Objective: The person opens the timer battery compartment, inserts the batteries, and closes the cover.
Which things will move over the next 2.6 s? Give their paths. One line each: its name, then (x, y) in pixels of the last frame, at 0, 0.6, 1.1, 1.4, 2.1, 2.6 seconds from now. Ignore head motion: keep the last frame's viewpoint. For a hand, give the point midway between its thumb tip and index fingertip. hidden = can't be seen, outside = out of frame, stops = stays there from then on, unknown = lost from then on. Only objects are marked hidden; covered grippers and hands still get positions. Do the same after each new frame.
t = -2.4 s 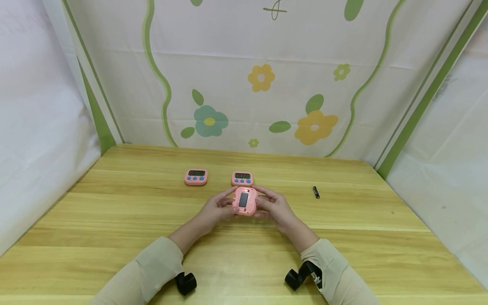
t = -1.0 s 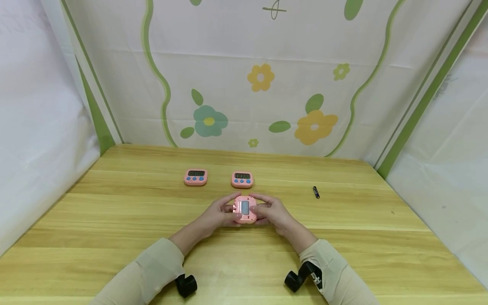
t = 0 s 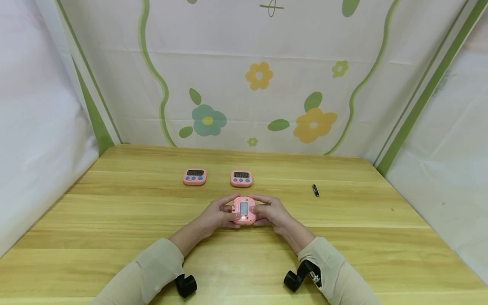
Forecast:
pink battery cover: hidden (254, 207) (257, 206) (265, 202) (286, 197) (286, 194)
right hand: (249, 205) (251, 202) (255, 200) (265, 197) (290, 192) (292, 190)

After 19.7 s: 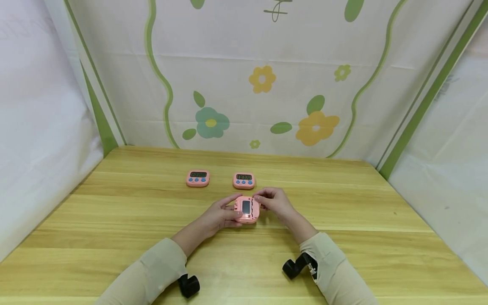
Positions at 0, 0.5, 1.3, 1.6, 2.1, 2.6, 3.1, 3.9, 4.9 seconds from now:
left hand: (241, 205) (241, 204) (241, 204) (241, 204) (240, 203) (240, 202) (240, 202) (236, 196) (236, 198)
right hand: (254, 199) (255, 200) (253, 206) (253, 208) (253, 207) (252, 201) stops

